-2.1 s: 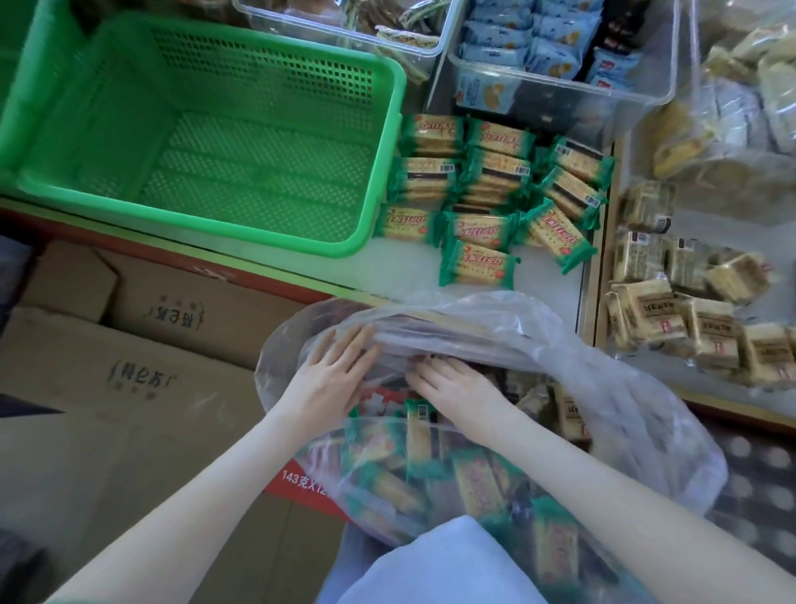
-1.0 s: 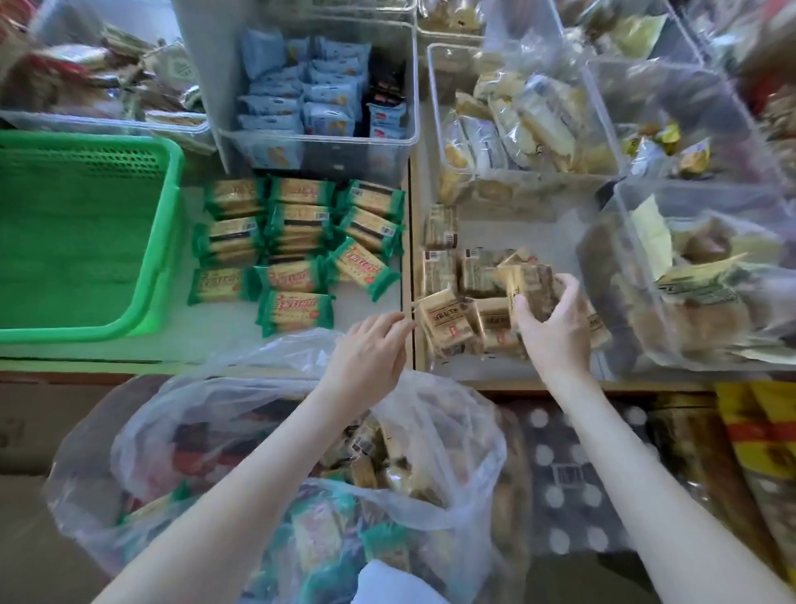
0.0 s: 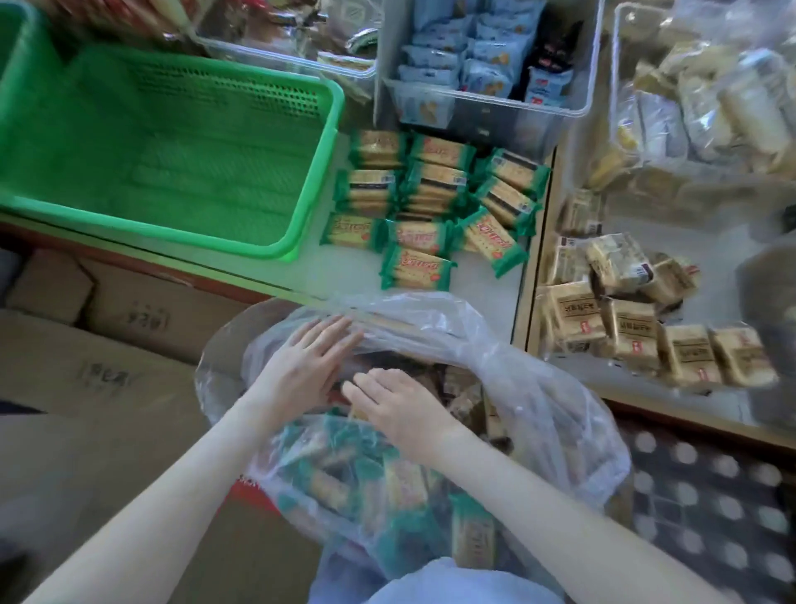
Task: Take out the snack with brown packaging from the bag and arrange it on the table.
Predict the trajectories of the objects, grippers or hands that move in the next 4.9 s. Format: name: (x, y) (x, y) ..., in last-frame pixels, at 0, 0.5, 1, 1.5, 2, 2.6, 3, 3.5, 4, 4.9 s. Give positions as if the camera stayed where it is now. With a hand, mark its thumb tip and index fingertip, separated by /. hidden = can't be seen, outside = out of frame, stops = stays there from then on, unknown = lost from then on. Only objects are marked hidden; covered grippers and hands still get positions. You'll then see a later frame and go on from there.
clear plastic bag: (423, 430) (415, 440) (383, 439) (414, 423) (409, 430) (357, 403) (357, 403) (390, 419) (412, 452) (402, 425)
green-edged cracker pack: hidden (352, 400) (414, 238) (412, 271) stops
green-edged cracker pack: hidden hidden (250, 411) (252, 419) (254, 426) (393, 253) (404, 244) stops
green-edged cracker pack: hidden hidden hidden hidden hidden (310, 432) (310, 432) (310, 432) (314, 429) (374, 381)
left hand: (336, 364)/(350, 332) (267, 379)/(290, 336) (300, 289)/(308, 246) (276, 398)/(282, 383) (239, 445)/(242, 387) (287, 266)/(283, 218) (293, 253)/(293, 214) (287, 403)/(306, 383) (247, 474)/(256, 443) (319, 358)/(333, 319)
right hand: (380, 405)/(357, 382) (378, 421)/(359, 385) (410, 266)/(422, 224) (323, 380)/(293, 360) (288, 435)/(268, 409) (397, 271)/(413, 233) (431, 272)/(413, 224) (329, 409)/(316, 388) (318, 448)/(318, 400) (383, 388)/(387, 355)

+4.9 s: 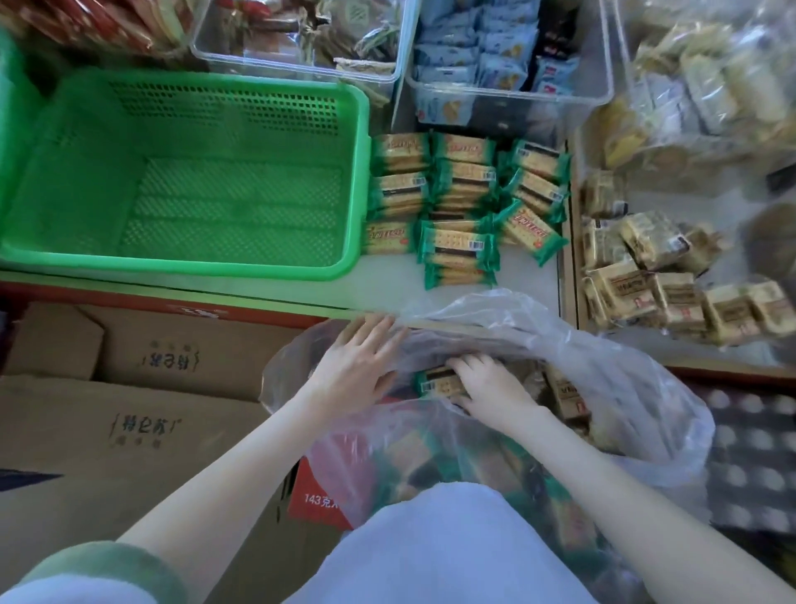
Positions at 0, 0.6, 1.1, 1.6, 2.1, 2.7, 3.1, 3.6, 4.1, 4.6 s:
clear plastic bag: (498, 423) (486, 422) (486, 422) (486, 422) (505, 435) (469, 432) (469, 432) (469, 432) (474, 433) (476, 435)
green-edged cracker pack: (442, 384) (526, 312) (526, 240) (533, 224) stops
brown snack pack: hidden (485, 391) (485, 391) (485, 391) (465, 385) (733, 310) (722, 288) (737, 291) stops
brown snack pack: hidden hidden hidden hidden hidden hidden hidden hidden (542, 376) (590, 377)
left hand: (390, 371)/(396, 331) (435, 317)/(432, 302) (458, 275)/(467, 248) (460, 312)/(470, 278) (404, 392)/(438, 347) (594, 345)/(592, 317) (633, 325)/(639, 294) (559, 358)/(561, 325) (472, 389)/(518, 349) (532, 358)/(585, 319)
right hand: (455, 389)/(448, 356) (515, 332)/(534, 292) (519, 255)/(538, 214) (510, 282)/(509, 262) (477, 419)/(446, 379) (724, 320)/(755, 292) (709, 303)/(732, 269) (593, 393)/(590, 357) (576, 414)/(537, 361) (599, 401)/(590, 340)

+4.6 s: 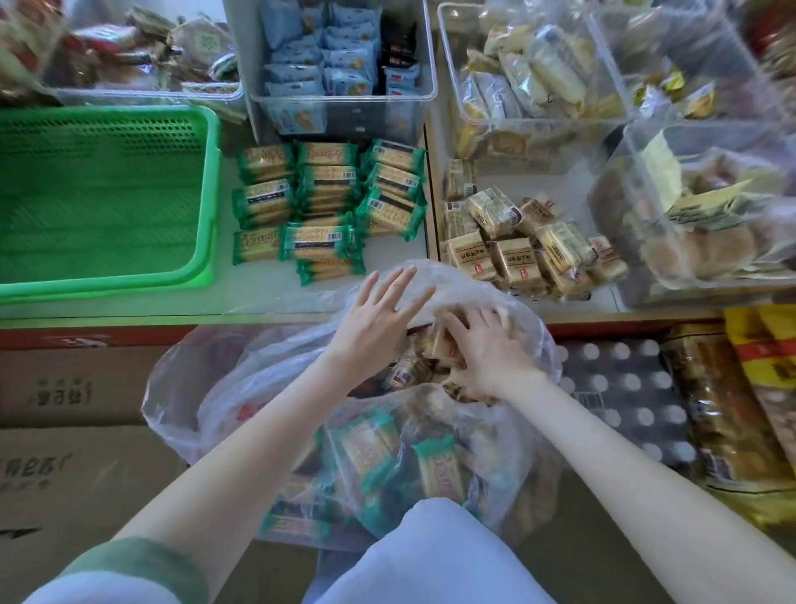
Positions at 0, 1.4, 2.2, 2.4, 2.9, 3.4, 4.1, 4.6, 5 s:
clear plastic bag: (361, 417) (361, 417) (379, 412) (363, 399) (363, 399) (363, 399) (371, 406) stops
brown snack pack: (445, 341) (456, 218) stops
brown snack pack: hidden hidden (409, 347) (463, 278) (578, 188) (544, 194) stops
left hand: (390, 331)/(424, 286) (413, 299)/(406, 269) (361, 349)/(372, 311) (404, 311)/(406, 281) (495, 245)/(487, 221) (499, 238)/(490, 207) (350, 357)/(357, 321) (348, 463)/(348, 387) (356, 471)/(369, 411)
right hand: (453, 361)/(436, 306) (441, 269)/(420, 238) (427, 352)/(419, 331) (472, 283)/(479, 245) (595, 185)/(613, 199) (557, 195)/(565, 179) (409, 435)/(379, 386) (417, 432)/(381, 381) (401, 416)/(411, 359)

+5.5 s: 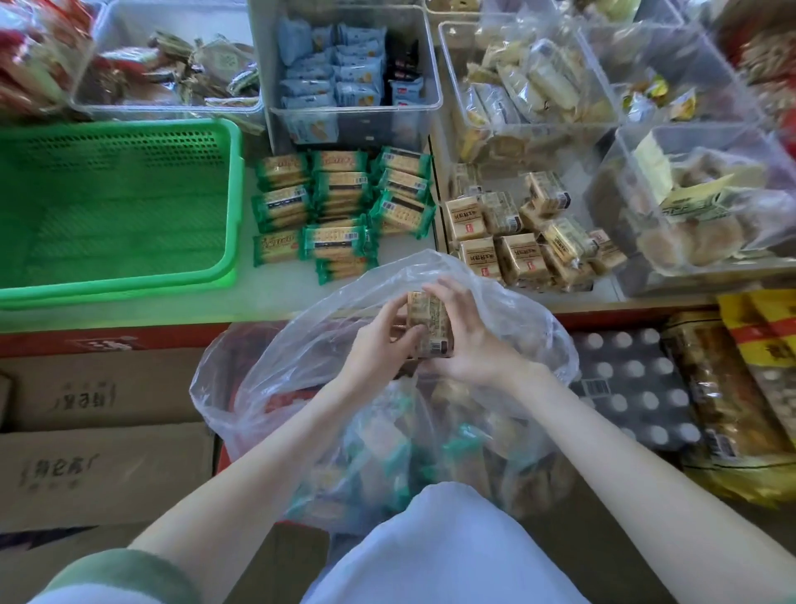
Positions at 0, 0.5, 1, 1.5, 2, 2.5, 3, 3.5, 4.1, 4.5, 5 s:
clear plastic bag: (392, 399) (392, 399) (392, 399) (414, 397) (423, 387) (429, 398) (404, 398) (404, 398) (404, 398) (416, 398) (409, 393)
brown snack pack: (428, 324) (499, 244) (493, 201) (498, 207) stops
green-edged cracker pack: hidden hidden hidden (321, 433) (321, 433) (304, 430) (286, 238) (285, 252) (281, 228) stops
left hand: (419, 325)/(414, 292) (488, 246)/(487, 225) (396, 276)/(397, 265) (286, 370)/(311, 329) (264, 407)/(269, 354) (247, 467)/(250, 394) (195, 291)/(186, 261) (202, 273)/(196, 258) (267, 397)/(262, 364) (334, 514)/(319, 465) (369, 552)/(364, 495)
right hand: (417, 362)/(421, 287) (490, 262)/(505, 207) (491, 208)/(486, 169) (389, 386)/(362, 368) (337, 388)/(296, 383) (326, 431)/(301, 409) (284, 256)/(285, 220) (303, 251)/(265, 226) (362, 361)/(360, 320) (382, 462)/(371, 469) (387, 478)/(356, 438)

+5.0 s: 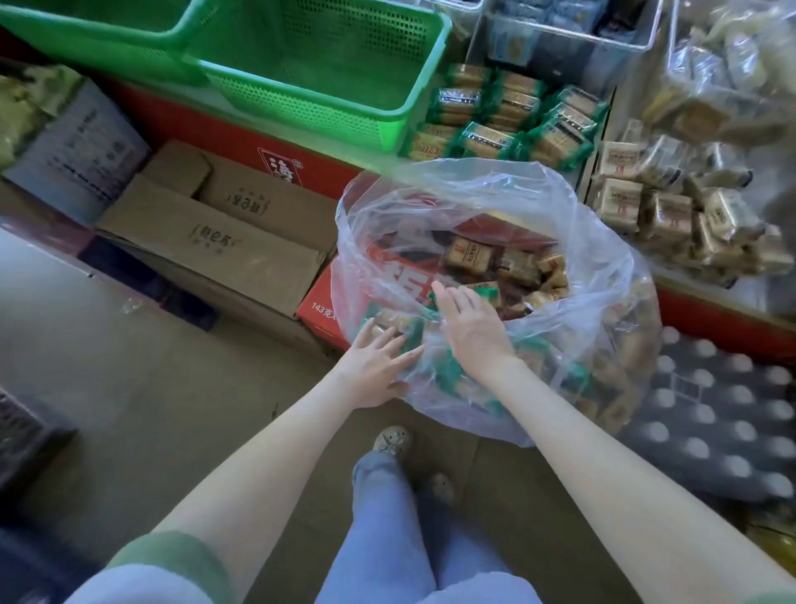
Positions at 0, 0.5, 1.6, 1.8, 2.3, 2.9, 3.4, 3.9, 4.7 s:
clear plastic bag: (491, 299) (501, 301) (434, 180) (434, 180) (434, 180) (480, 279) (478, 274) (454, 235) (492, 299)
green-edged cracker pack: (470, 296) (468, 294) (427, 135) (430, 133) stops
green-edged cracker pack: hidden hidden (487, 273) (487, 273) (487, 273) (495, 248) (501, 226) (454, 104) (439, 129)
left hand: (409, 380)/(424, 338) (397, 363)/(413, 326) (395, 100)/(391, 80) (397, 94)/(394, 89) (392, 96)/(389, 90) (438, 281)/(445, 251) (437, 208)/(441, 183) (413, 117)/(406, 95) (403, 248)/(435, 213)
right hand: (450, 332)/(441, 285) (449, 320)/(443, 271) (444, 150)/(428, 111) (432, 150)/(434, 112) (441, 145)/(442, 99) (508, 311)/(482, 289) (519, 234)/(514, 203) (456, 107)/(468, 85) (473, 266)/(459, 240)

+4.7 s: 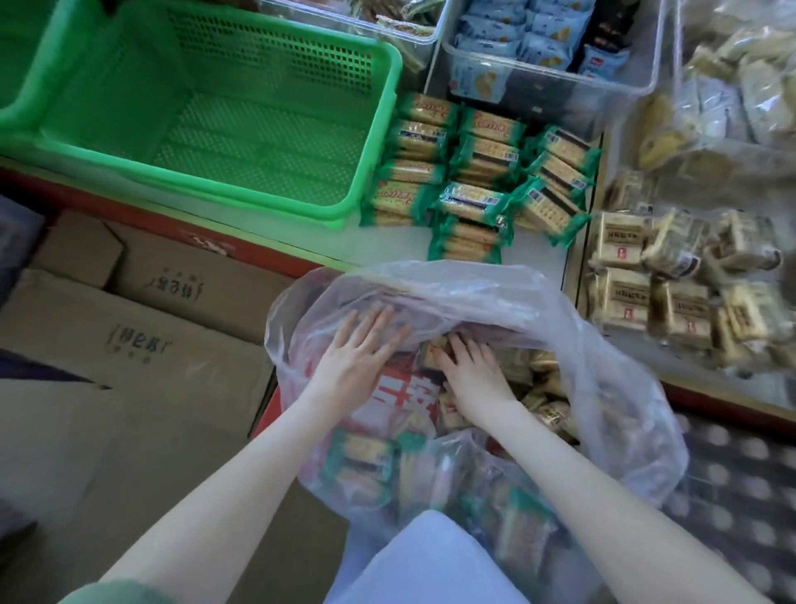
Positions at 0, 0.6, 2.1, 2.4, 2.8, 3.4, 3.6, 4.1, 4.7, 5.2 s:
clear plastic bag: (479, 411) (447, 412) (447, 412) (472, 427) (478, 413) (478, 413) (478, 413) (478, 413) (486, 420) (487, 419)
brown snack pack: (438, 356) (554, 349) outside outside outside outside outside outside hidden hidden
brown snack pack: (453, 410) (453, 410) (453, 410) (453, 406) (641, 307) outside outside outside hidden hidden
left hand: (368, 364)/(403, 321) (445, 330)/(473, 288) (419, 370)/(438, 324) (375, 383)/(396, 334) (506, 323)/(512, 300) (663, 302)/(656, 283) (637, 304)/(628, 291) (425, 349)/(459, 310) (317, 322)/(343, 295) (314, 456)/(334, 387)
right hand: (454, 374)/(435, 340) (550, 381)/(555, 327) (490, 405)/(466, 357) (468, 411)/(460, 373) (626, 331)/(633, 297) (780, 251)/outside (790, 237)/outside (482, 391)/(468, 346) (387, 419)/(366, 375) (367, 466)/(351, 421)

